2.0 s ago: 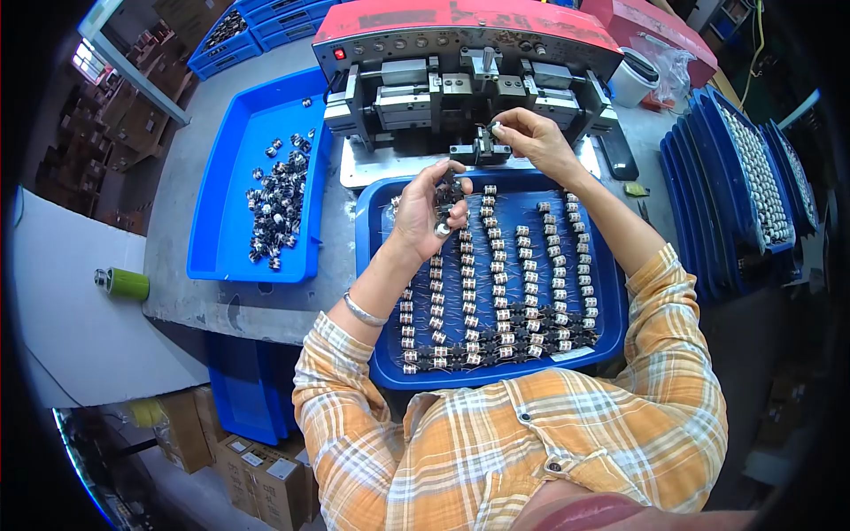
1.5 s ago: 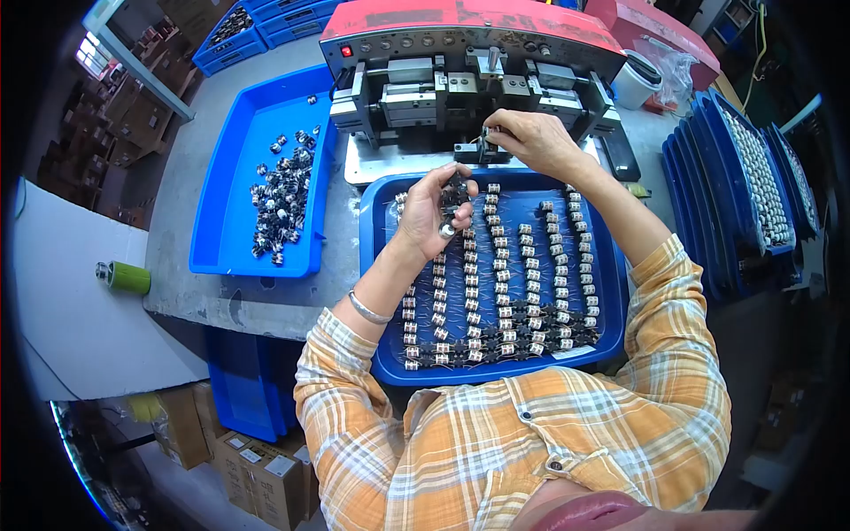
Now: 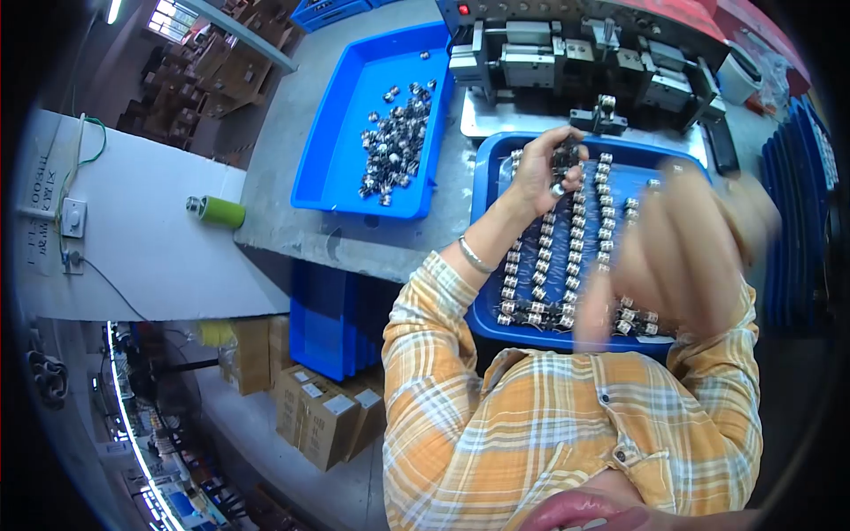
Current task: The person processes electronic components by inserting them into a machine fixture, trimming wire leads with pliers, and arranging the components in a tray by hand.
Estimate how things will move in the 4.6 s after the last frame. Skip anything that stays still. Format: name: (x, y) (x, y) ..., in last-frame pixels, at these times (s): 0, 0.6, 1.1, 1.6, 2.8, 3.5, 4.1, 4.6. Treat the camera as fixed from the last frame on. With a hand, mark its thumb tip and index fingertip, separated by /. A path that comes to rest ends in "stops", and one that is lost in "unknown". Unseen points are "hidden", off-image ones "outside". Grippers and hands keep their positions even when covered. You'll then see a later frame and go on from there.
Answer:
white paper label: (655, 340) (655, 340) (655, 340) (655, 340) (655, 340) (655, 340) (655, 340) (649, 360)
handful of coil components: (563, 165) (558, 179) (503, 126) hidden hidden hidden hidden hidden
coil component with wire leads: (607, 102) (607, 102) (607, 102) (607, 102) hidden (559, 139) hidden hidden
coil component with wire leads: hidden hidden hidden hidden (638, 114) (628, 87) (598, 52) hidden
left hand: (563, 126)/(577, 135) (558, 128)/(580, 138) (494, 90)/(509, 95) (526, 172)/(523, 162) (560, 57)/(550, 59) (575, 101)/(582, 117) (618, 159)/(616, 171) (628, 384)/(612, 372)
right hand: (741, 216)/(728, 321) (640, 104)/(604, 104) (671, 143)/(657, 164) (710, 200)/(688, 204) (620, 120)/(607, 114) (616, 96)/(609, 92) (589, 62)/(589, 36) (623, 131)/(616, 133)

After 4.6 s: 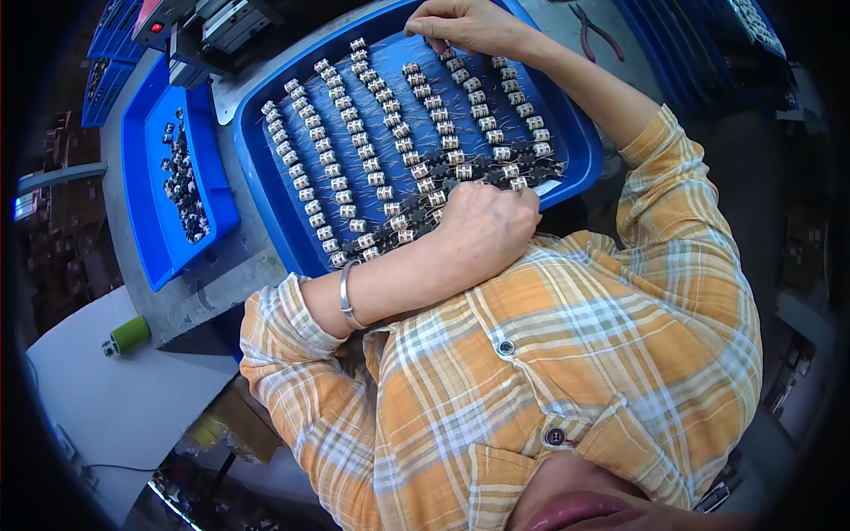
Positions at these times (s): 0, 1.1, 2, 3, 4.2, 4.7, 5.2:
white paper label: (546, 189) (500, 150) (208, 219) stops
coil component with wire leads: hidden outside outside hidden (393, 2) hidden hidden
coil component with wire leads: hidden hidden hidden hidden (425, 1) outside (386, 0)
left hand: (536, 217)/(516, 215) (476, 159)/(473, 162) (196, 217)/(198, 215) (462, 156)/(454, 151) (405, 1)/outside (376, 41)/(388, 36) (381, 45)/(389, 40)
right hand: (411, 31)/(410, 34) (438, 31)/(430, 40) (536, 8)/(523, 13) (496, 65)/(492, 72) (436, 1)/outside outside (399, 2)/outside

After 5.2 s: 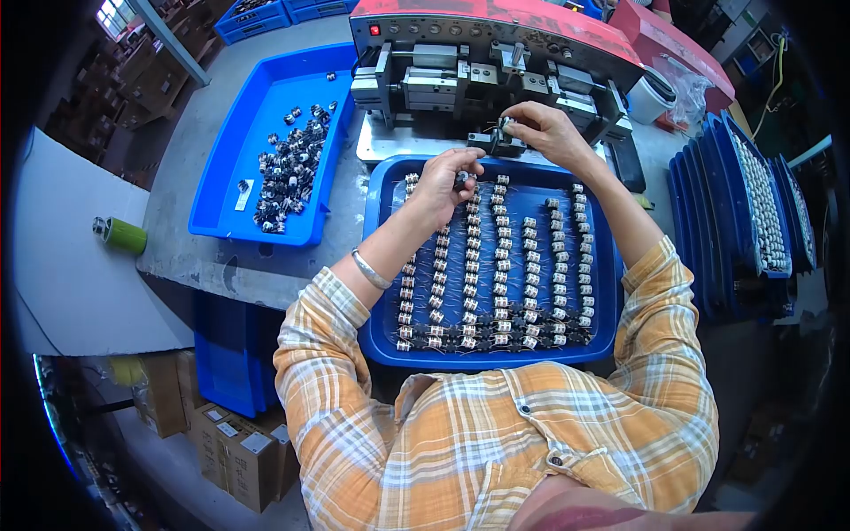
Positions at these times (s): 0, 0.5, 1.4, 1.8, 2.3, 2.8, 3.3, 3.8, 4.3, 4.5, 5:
handful of coil components: (462, 181) (469, 207) hidden hidden (458, 178) (459, 194) (456, 198) hidden hidden hidden hidden
coil component with wire leads: hidden hidden (536, 191) (543, 163) (516, 122) (514, 119) (500, 124) hidden hidden hidden (499, 122)
coil component with wire leads: hidden hidden hidden hidden hidden hidden hidden hidden (540, 198) (543, 197) (540, 154)
left hand: (474, 155)/(482, 154) (493, 182)/(497, 192) (529, 193)/(527, 191) (502, 132)/(490, 119) (463, 148)/(475, 157) (468, 170)/(481, 167) (469, 162)/(478, 161) (557, 312)/(551, 306) (538, 201)/(534, 196) (517, 175)/(518, 171) (507, 134)/(489, 117)
right hand: (509, 127)/(507, 117) (532, 137)/(530, 124) (565, 201)/(547, 187) (555, 161)/(543, 159) (518, 123)/(512, 117) (517, 119)/(513, 116) (504, 125)/(503, 113) (538, 179)/(534, 190) (562, 204)/(542, 197) (557, 194)/(534, 191) (546, 152)/(534, 149)

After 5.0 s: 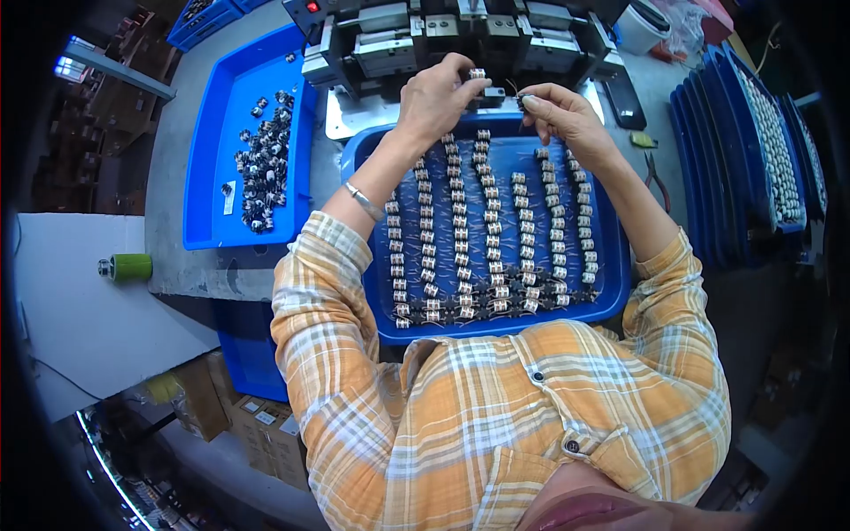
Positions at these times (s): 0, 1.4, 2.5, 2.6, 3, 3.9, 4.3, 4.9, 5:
handful of coil components: hidden (438, 154) (445, 108) (444, 126) (448, 138) (441, 142) (441, 138) hidden hidden
coil component with wire leads: (525, 102) hidden (458, 83) hidden hidden hidden hidden hidden hidden
coil component with wire leads: (542, 154) (540, 149) (498, 71) (493, 71) (485, 71) (486, 65) stops
left hand: (486, 86)/(465, 70) (449, 119)/(457, 114) (449, 67)/(465, 80) (444, 84)/(462, 100) (450, 98)/(462, 112) (441, 102)/(451, 120) (446, 100)/(452, 115) (479, 102)/(473, 100) (493, 112)/(487, 108)
right hand: (530, 100)/(518, 97) (538, 143)/(545, 138) (505, 73)/(497, 71) (498, 74)/(491, 70) (490, 75)/(488, 68) (708, 237)/(661, 278) (767, 428)/(741, 443) (739, 372)/(722, 446) (743, 365)/(724, 446)

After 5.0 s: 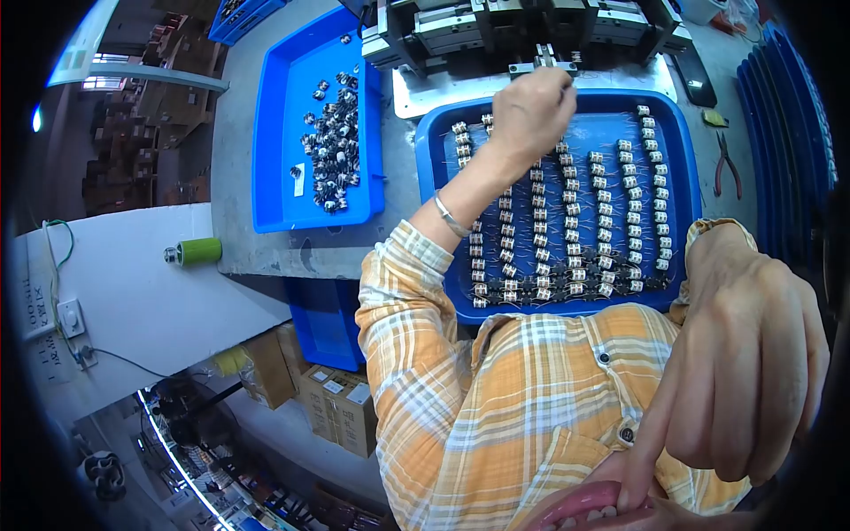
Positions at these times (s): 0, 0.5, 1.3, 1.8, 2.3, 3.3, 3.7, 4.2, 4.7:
handful of coil components: hidden hidden (563, 129) (552, 136) (540, 143) (543, 153) (541, 155) (546, 168) (527, 154)
coil component with wire leads: (565, 39) (565, 39) (609, 87) (579, 95) (580, 105) (580, 107) (558, 109) (573, 116) (577, 118)
left hand: (572, 90)/(565, 85) (591, 107)/(551, 59) (589, 94)/(581, 78) (575, 105)/(575, 99) (562, 101)/(568, 102) (555, 110)/(563, 124) (551, 111)/(560, 127) (567, 133)/(571, 147) (547, 118)/(554, 107)
right hand: (794, 403)/(759, 478) (624, 61)/(606, 54) (617, 80)/(609, 99) (591, 90)/(584, 115) (591, 94)/(580, 113) (594, 102)/(586, 138) (596, 100)/(574, 124) (586, 110)/(574, 122) (584, 122)/(574, 118)

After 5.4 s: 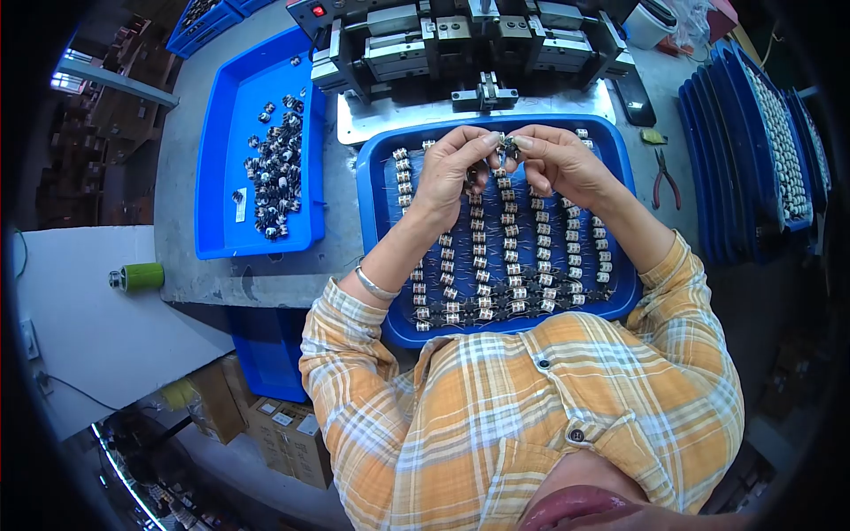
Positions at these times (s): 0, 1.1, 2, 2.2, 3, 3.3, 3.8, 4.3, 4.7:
red-handled pliers: (664, 179) (664, 179) (664, 179) (664, 179) (662, 172) (673, 175) (556, 176) (535, 186) (537, 192)
handful of coil components: (471, 175) (462, 129) (465, 128) (467, 140) (462, 162) (463, 167) (459, 184) (469, 191) (469, 195)
coil component with wire leads: (506, 145) (506, 73) (507, 67) (495, 97) (481, 121) (478, 126) (472, 139) (487, 153) (490, 161)
left hand: (490, 136)/(495, 145) (468, 95)/(473, 100) (477, 88)/(484, 78) (481, 100)/(494, 90) (461, 119)/(486, 123) (461, 123)/(489, 123) (451, 134)/(486, 135) (466, 145)/(498, 144) (472, 153)/(499, 153)
right hand: (524, 137)/(508, 144) (515, 71)/(505, 68) (523, 64)/(508, 74) (515, 87)/(496, 98) (658, 174)/(666, 168) (682, 164)/(656, 153) (558, 199)/(533, 192) (534, 216)/(522, 184) (538, 215)/(520, 187)

